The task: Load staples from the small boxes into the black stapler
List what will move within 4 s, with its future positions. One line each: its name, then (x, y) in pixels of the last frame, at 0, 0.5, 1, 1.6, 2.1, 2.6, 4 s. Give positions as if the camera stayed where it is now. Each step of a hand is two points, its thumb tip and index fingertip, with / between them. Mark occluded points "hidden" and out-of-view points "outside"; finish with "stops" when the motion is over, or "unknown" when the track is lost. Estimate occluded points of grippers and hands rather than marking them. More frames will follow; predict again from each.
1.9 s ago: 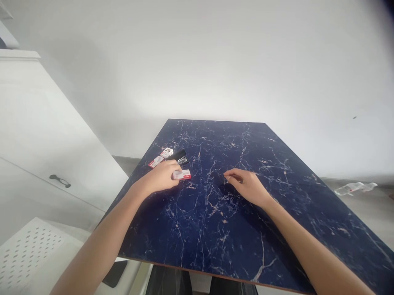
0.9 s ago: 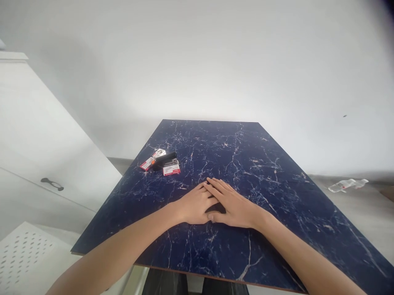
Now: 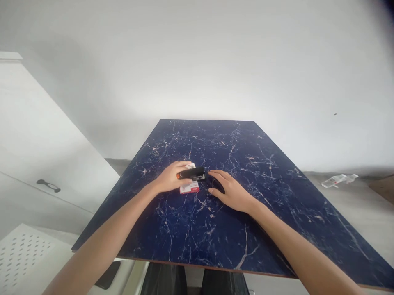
black stapler with orange end: (191, 174) (204, 181) (205, 179) (209, 178) stops
red and white staple box: (189, 188) (195, 196) (195, 195) (196, 196) (203, 199) (213, 179) (203, 175)
small white printed box: (190, 166) (202, 173) stops
left hand: (192, 180)/(193, 169) (198, 184)/(201, 166) (193, 183)/(195, 174) (185, 201)/(185, 196) (196, 199)/(204, 187) (208, 191)/(210, 176) (201, 177)/(202, 164)
right hand: (211, 189)/(207, 172) (213, 190)/(219, 189) (232, 183)/(229, 178) (227, 178)/(226, 181) (207, 208)/(200, 187) (215, 179)/(215, 175) (217, 183)/(212, 181)

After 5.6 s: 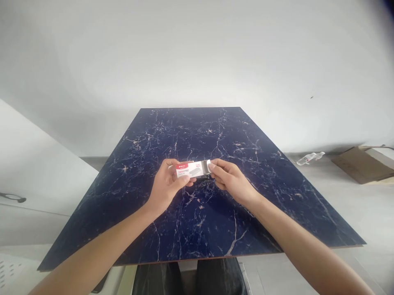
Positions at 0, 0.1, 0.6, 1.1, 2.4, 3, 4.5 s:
red and white staple box: (190, 170) (191, 170) (191, 182) (189, 183) (191, 196) stops
strip of metal staples: hidden hidden hidden hidden (222, 164) (210, 171) (218, 158)
left hand: (188, 177)/(180, 167) (190, 178)/(181, 167) (199, 188)/(197, 174) (194, 186)/(197, 176) (175, 174)/(177, 175) (176, 170)/(177, 169) (182, 175)/(187, 172)
right hand: (210, 163)/(207, 170) (210, 164)/(206, 169) (204, 176)/(205, 179) unknown

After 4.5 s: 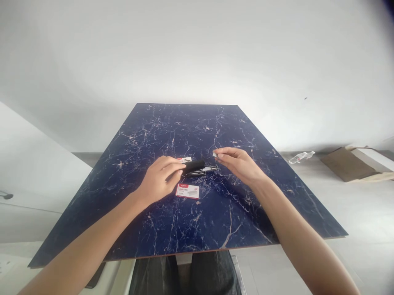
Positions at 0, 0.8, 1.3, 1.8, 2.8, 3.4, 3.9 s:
strip of metal staples: (215, 155) (206, 168) (207, 168) hidden hidden hidden hidden
left hand: (179, 171)/(185, 168) (190, 180)/(192, 176) (175, 166)/(176, 167) (175, 177)/(180, 163) (182, 204)/(188, 192) (185, 204)/(191, 183) (170, 175)/(174, 166)
right hand: (217, 155)/(213, 154) (210, 172)/(207, 171) (210, 170)/(209, 170) (221, 169)/(221, 168) (208, 165)/(212, 166) (198, 179)/(205, 167) (199, 181)/(202, 150)

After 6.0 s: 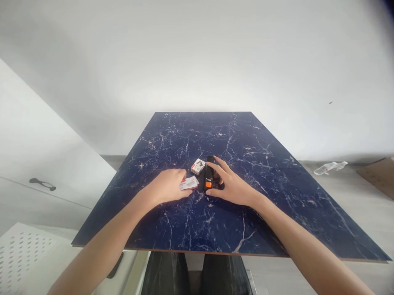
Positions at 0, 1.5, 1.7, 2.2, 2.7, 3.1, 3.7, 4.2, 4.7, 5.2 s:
black stapler with orange end: (209, 172) (209, 172) (209, 173) (209, 173) (209, 173) (209, 173) (230, 161) (289, 152) (293, 154) (293, 154)
red and white staple box: (189, 184) (196, 182) (197, 181) (198, 183) (198, 183) (198, 182) (221, 168) (282, 159) stops
small white printed box: (198, 166) (200, 165) (199, 165) (199, 165) (200, 165) (200, 165) (220, 156) (275, 148) stops
left hand: (191, 190)/(184, 182) (195, 196)/(204, 164) (196, 195)/(202, 162) (197, 197)/(204, 164) (195, 195)/(204, 168) (196, 195)/(204, 168) (221, 181)/(226, 155) (282, 170)/(279, 146) (269, 158)/(265, 139) (205, 191)/(208, 167)
right hand: (209, 192)/(205, 162) (209, 192)/(206, 162) (209, 192)/(206, 162) (210, 193)/(208, 160) (209, 192)/(207, 160) (210, 192)/(206, 160) (229, 175)/(228, 152) (288, 155)/(287, 142) (297, 142)/(300, 134) (206, 198)/(203, 162)

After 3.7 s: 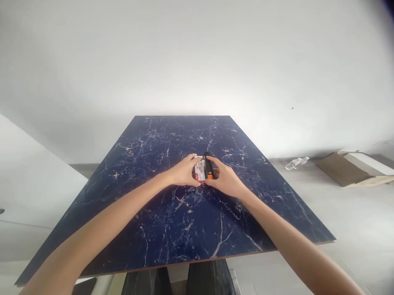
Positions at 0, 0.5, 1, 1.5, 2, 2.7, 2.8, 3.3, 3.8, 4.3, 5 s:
black stapler with orange end: (209, 166) (261, 154) (263, 155) (263, 155) (263, 155) (263, 155) (263, 155) (263, 155) (263, 155) (261, 152) (182, 155)
red and white staple box: (200, 173) (255, 161) (254, 162) (254, 162) (254, 162) (254, 162) (254, 162) (254, 162) (254, 162) (253, 162) (179, 165)
red and white staple box: hidden hidden (253, 167) (253, 167) (253, 167) (253, 167) (253, 167) (253, 167) (253, 167) (252, 167) (174, 172)
small white printed box: (200, 161) (249, 150) (247, 152) (247, 152) (247, 152) (247, 152) (247, 152) (247, 152) (247, 152) (247, 152) (178, 152)
left hand: (201, 185)/(206, 159) (256, 171)/(253, 148) (243, 161)/(239, 143) (184, 198)/(188, 172) (185, 200)/(188, 176) unknown
right hand: (207, 180)/(206, 156) (260, 156)/(259, 144) (265, 145)/(267, 137) (185, 206)/(182, 168) (182, 206)/(182, 172) (182, 205)/(184, 172) (182, 205)/(183, 172) (183, 204)/(183, 172) (184, 200)/(182, 173) (259, 156)/(267, 151) (184, 159)/(188, 151)

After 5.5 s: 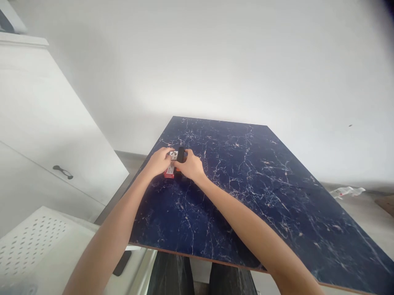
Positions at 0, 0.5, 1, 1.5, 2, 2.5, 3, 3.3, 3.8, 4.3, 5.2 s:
black stapler with orange end: (181, 157) (180, 158) (184, 156) (187, 157) (186, 156) (191, 155) stops
red and white staple box: (169, 170) (169, 168) (166, 167) (164, 165) (162, 164) (160, 162) (198, 161) (205, 164) (205, 163) (202, 163) (205, 162)
red and white staple box: (169, 175) (168, 174) (167, 169) (165, 165) stops
left hand: (168, 155)/(175, 150) (176, 168)/(174, 156) (174, 164)/(176, 159) (172, 163)/(171, 153) (175, 165)/(173, 161) (165, 170)/(156, 168) (197, 171)/(198, 154) (197, 168)/(200, 160) (197, 166)/(198, 159) stops
right hand: (175, 162)/(183, 152) (183, 145)/(178, 150) (200, 154)/(192, 154) (205, 145)/(200, 143) (194, 161)/(189, 162) (201, 151)/(197, 148) (200, 164)/(197, 162) (207, 166)/(201, 164) (209, 165)/(204, 164) (216, 165)/(213, 161) (219, 159)/(217, 158)

